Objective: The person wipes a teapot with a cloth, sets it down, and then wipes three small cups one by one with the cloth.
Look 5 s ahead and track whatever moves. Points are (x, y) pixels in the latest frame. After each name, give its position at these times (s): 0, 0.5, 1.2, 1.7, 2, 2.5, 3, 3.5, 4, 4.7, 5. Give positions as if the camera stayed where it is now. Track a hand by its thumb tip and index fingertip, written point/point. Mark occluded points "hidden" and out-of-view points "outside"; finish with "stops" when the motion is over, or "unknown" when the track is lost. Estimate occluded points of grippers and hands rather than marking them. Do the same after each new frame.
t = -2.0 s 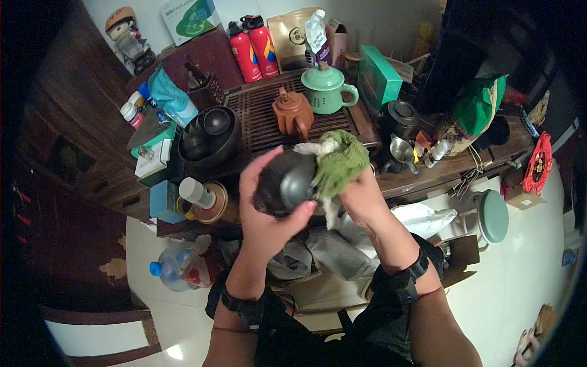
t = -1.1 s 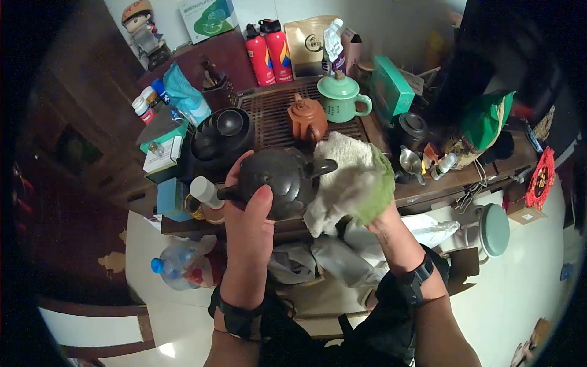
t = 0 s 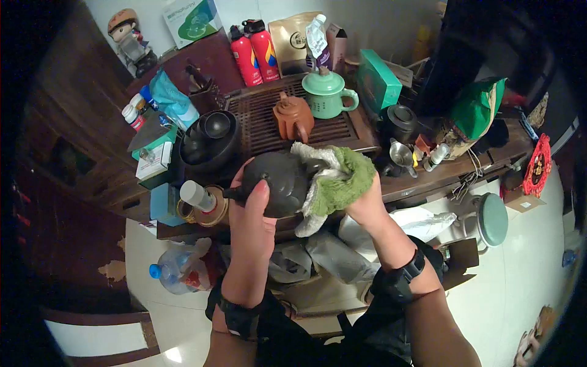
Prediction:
dark clay teapot: (276, 184) (282, 184) (280, 188) (284, 187) (291, 192) (261, 177) (288, 188) (306, 200) (278, 189) (300, 188) (295, 189)
green and white cloth: (337, 183) (339, 179) (324, 186) (322, 189) (335, 176) (288, 225) (320, 190) (357, 188) (306, 189) (375, 171) (307, 207)
left hand: (261, 182)/(256, 162) (269, 184)/(268, 164) (277, 192)/(272, 165) (281, 187)/(269, 166) (297, 216)/(280, 170) (247, 173)/(244, 164) (296, 194)/(280, 160) (315, 212)/(303, 170) (288, 190)/(267, 160) (249, 184)/(282, 160) (244, 187)/(296, 167)
right hand: (324, 180)/(329, 157) (322, 176)/(326, 152) (298, 206)/(313, 152) (296, 216)/(305, 158) (322, 179)/(320, 158) (276, 259)/(266, 230) (297, 214)/(303, 167) (361, 188)/(351, 153) (306, 206)/(303, 180) (393, 154)/(372, 129) (296, 218)/(290, 193)

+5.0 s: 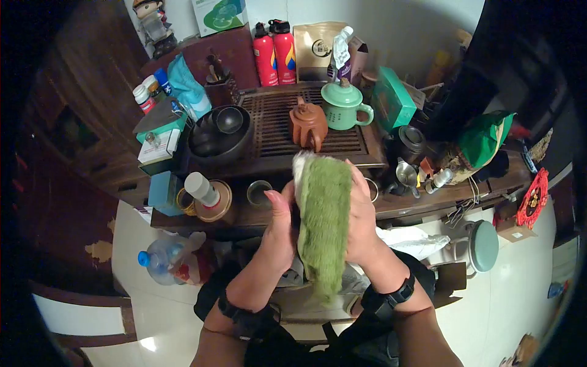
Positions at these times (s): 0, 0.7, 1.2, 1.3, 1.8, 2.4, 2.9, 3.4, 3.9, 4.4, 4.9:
dark clay teapot: (312, 196) (300, 199) (298, 197) (300, 195) (309, 215) (304, 192) (289, 183) (302, 189) (300, 194) (299, 190) (301, 195)
green and white cloth: (323, 216) (383, 198) (371, 211) (381, 199) (328, 197) (338, 185) (357, 213) (371, 181) (360, 163) (358, 181) (361, 163)
left hand: (263, 188)/(313, 174) (231, 182)/(282, 163) (239, 191)/(287, 163) (276, 195)/(286, 165) (325, 223)/(310, 178) (315, 206)/(286, 160) (292, 196)/(266, 153) (301, 212)/(283, 157) (295, 210)/(283, 160) (290, 199)/(280, 158) (301, 203)/(283, 164)
right hand: (310, 225)/(308, 200) (357, 198)/(360, 180) (376, 196)/(374, 179) (391, 176)/(389, 160) (335, 216)/(335, 196) (342, 193)/(347, 177) (372, 196)/(366, 178) (420, 189)/(409, 123) (341, 196)/(373, 143) (346, 202)/(373, 142) (347, 190)/(370, 147)

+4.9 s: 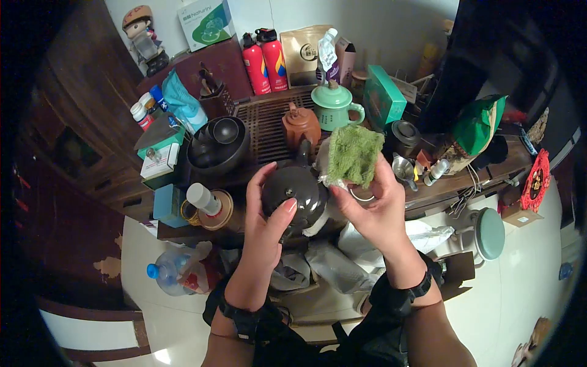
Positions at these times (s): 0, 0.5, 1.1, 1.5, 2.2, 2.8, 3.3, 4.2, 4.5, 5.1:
dark clay teapot: (294, 196) (297, 199) (286, 193) (300, 201) (329, 214) (317, 201) (317, 218) (315, 201) (316, 188) (332, 234)
green and white cloth: (349, 161) (347, 168) (338, 192) (356, 167) (349, 181) (358, 188) (319, 189) (334, 177) (338, 173) (339, 192)
left hand: (294, 204)/(275, 168) (299, 206)/(278, 171) (271, 196)/(271, 162) (295, 213)/(282, 169) (323, 223)/(295, 172) (316, 223)/(288, 175) (329, 240)/(310, 183) (310, 214)/(294, 171) (325, 203)/(292, 164) (310, 221)/(327, 204)
right hand: (337, 187)/(356, 144) (340, 190)/(348, 154) (360, 175)/(356, 145) (361, 176)/(375, 156) (381, 152)/(351, 149) (381, 145)/(355, 154) (337, 194)/(326, 174) (348, 170)/(329, 162) (353, 165)/(338, 158) (370, 199)/(332, 174)

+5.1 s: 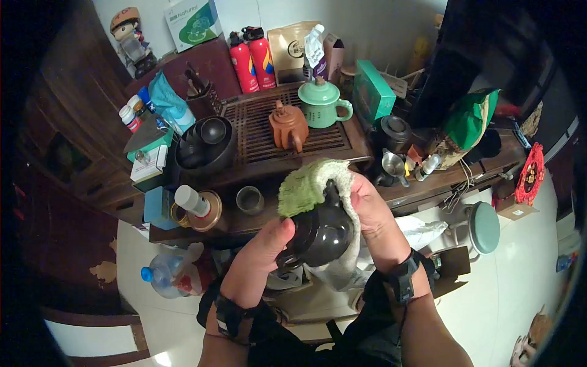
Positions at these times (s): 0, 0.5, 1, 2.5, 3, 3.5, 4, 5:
dark clay teapot: (318, 234) (297, 199) (310, 221) (302, 211) (279, 196) (283, 200) (323, 236) (281, 191)
green and white cloth: (324, 191) (326, 172) (314, 181) (324, 174) (318, 180) (325, 178) (303, 194) (314, 170)
left hand: (293, 222)/(313, 204) (307, 207)/(276, 177) (306, 221)/(299, 191) (297, 218)/(281, 183) (297, 211)/(257, 177) (293, 214)/(263, 180) (271, 209)/(319, 215) (288, 204)/(255, 170)
right hand: (356, 198)/(316, 172) (320, 173)/(325, 168) (328, 195)/(309, 170) (348, 158)/(322, 153) (328, 198)/(319, 192) (329, 191)/(318, 178) (352, 163)/(307, 182) (315, 199)/(302, 178)

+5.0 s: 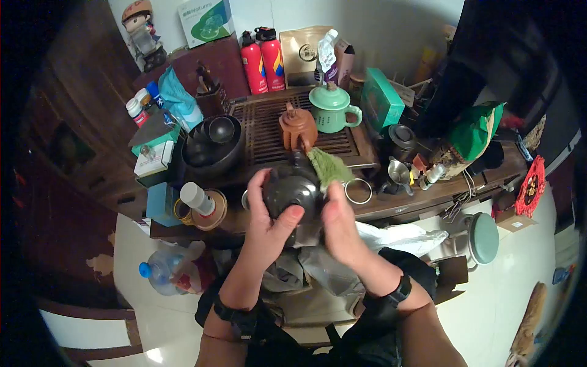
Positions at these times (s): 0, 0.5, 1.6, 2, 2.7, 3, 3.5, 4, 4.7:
dark clay teapot: (293, 194) (283, 188) (285, 199) (281, 197) (276, 194) (305, 202) (305, 199) (306, 196) (271, 180)
green and white cloth: (327, 174) (320, 181) (311, 182) (292, 212) (339, 188) (328, 171) (323, 237) (339, 186) (324, 187)
left hand: (300, 207)/(266, 171) (297, 199)/(256, 169) (249, 200)/(277, 171) (244, 190)/(300, 182) (238, 175)/(285, 171) (268, 185)/(304, 178) (277, 189)/(277, 170) (320, 217)/(285, 177) (235, 177)/(267, 157)
right hand: (328, 203)/(313, 181) (303, 220)/(310, 191) (302, 214)/(301, 193) (325, 249)/(322, 247) (369, 162)/(341, 153) (341, 179)/(323, 160) (335, 171)/(307, 176) (335, 174)/(323, 184) (347, 173)/(319, 165)

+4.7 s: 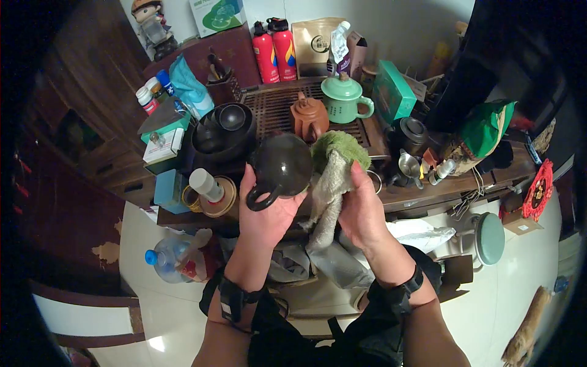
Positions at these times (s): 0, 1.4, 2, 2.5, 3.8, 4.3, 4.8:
dark clay teapot: (282, 166) hidden (306, 191) (301, 172) (255, 163) (366, 142) (363, 132)
green and white cloth: (335, 174) (304, 179) (324, 171) (333, 176) (393, 177) (455, 172) (461, 173)
left hand: (246, 162)/(279, 143) (280, 184)/(307, 167) (286, 176)/(320, 166) (312, 193)/(278, 152) (276, 183)/(239, 142) (363, 164)/(356, 120) (362, 142)/(354, 116)
right hand: (358, 160)/(331, 152) (319, 216)/(311, 180) (336, 180)/(327, 151) (343, 171)/(313, 169) (422, 131)/(407, 137) (495, 143)/(484, 135) (498, 145)/(488, 137)

